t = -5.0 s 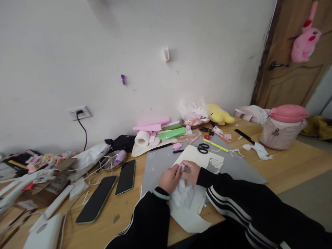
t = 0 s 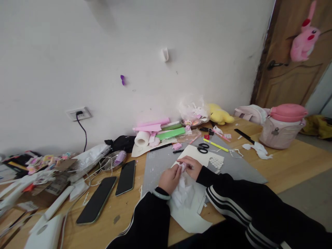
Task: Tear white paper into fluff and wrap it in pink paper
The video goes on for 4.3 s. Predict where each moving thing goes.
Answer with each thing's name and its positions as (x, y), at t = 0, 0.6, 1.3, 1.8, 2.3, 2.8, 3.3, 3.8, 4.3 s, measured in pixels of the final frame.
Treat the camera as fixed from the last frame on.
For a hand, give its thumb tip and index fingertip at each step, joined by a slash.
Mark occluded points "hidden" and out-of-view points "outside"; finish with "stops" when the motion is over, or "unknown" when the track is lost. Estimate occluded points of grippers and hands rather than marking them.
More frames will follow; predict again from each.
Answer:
left hand: (180, 168)/(180, 173) (179, 167)/(180, 172) (179, 167)/(179, 173) (178, 166)/(178, 167) (178, 167)/(179, 167) (178, 166)/(179, 167) (178, 166)/(178, 169) (172, 164)/(174, 166) (180, 167)/(180, 169)
right hand: (186, 169)/(176, 163) (184, 171)/(186, 172) (185, 165)/(187, 166) (185, 167)/(186, 168) (184, 169)/(183, 168) (184, 168)/(184, 167) (185, 167)/(186, 168) (188, 160)/(189, 161) (184, 168)/(184, 168)

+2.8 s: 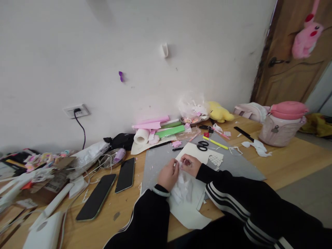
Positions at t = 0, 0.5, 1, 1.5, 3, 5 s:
right hand: (183, 166)/(183, 164) (184, 164)/(185, 165) (188, 158)/(188, 159) (183, 166)/(184, 166) (182, 164)/(183, 163) unknown

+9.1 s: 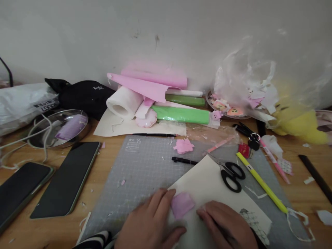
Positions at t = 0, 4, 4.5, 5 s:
small pink paper pouch: (182, 205) hidden hidden (194, 238)

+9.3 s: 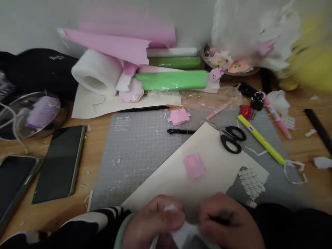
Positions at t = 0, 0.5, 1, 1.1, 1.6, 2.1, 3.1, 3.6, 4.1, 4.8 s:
white tissue paper: (179, 234) outside outside outside outside (176, 245) outside (176, 248) stops
left hand: (176, 213)/(168, 227) (175, 185)/(163, 228) (183, 217)/(172, 215) (185, 222)/(177, 214) (177, 215)/(173, 220) (183, 216)/(176, 216) (184, 222)/(178, 223) (182, 216)/(176, 218) stops
right hand: (200, 222)/(212, 238) (181, 196)/(185, 211) (179, 204)/(186, 212) (180, 209)/(188, 219) (184, 221)/(184, 218) (192, 218)/(190, 220) (190, 225)/(191, 225) (191, 223)/(187, 216) (186, 217)/(185, 208) (192, 218)/(189, 213)

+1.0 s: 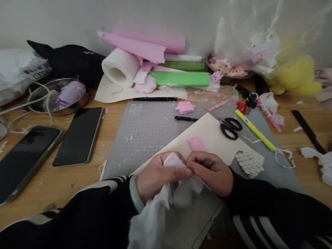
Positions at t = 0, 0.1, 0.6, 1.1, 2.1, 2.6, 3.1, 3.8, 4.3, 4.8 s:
white tissue paper: (166, 201) (172, 196) (179, 196) (184, 194) (186, 198) (184, 196) (184, 196) (185, 193) (184, 197) (186, 196)
left hand: (191, 170)/(182, 171) (193, 173)/(185, 171) (186, 171)/(182, 175) (191, 172)/(185, 173) (191, 177)/(186, 178) (189, 173)/(184, 175) (188, 174)/(185, 174) stops
right hand: (187, 164)/(192, 172) (188, 167)/(194, 176) (191, 178)/(191, 176) (196, 180)/(196, 179) (195, 185)/(196, 184) (197, 181)/(193, 175) (192, 176)/(191, 171) (197, 175)/(195, 173) (191, 183)/(191, 179) (193, 177)/(196, 176)

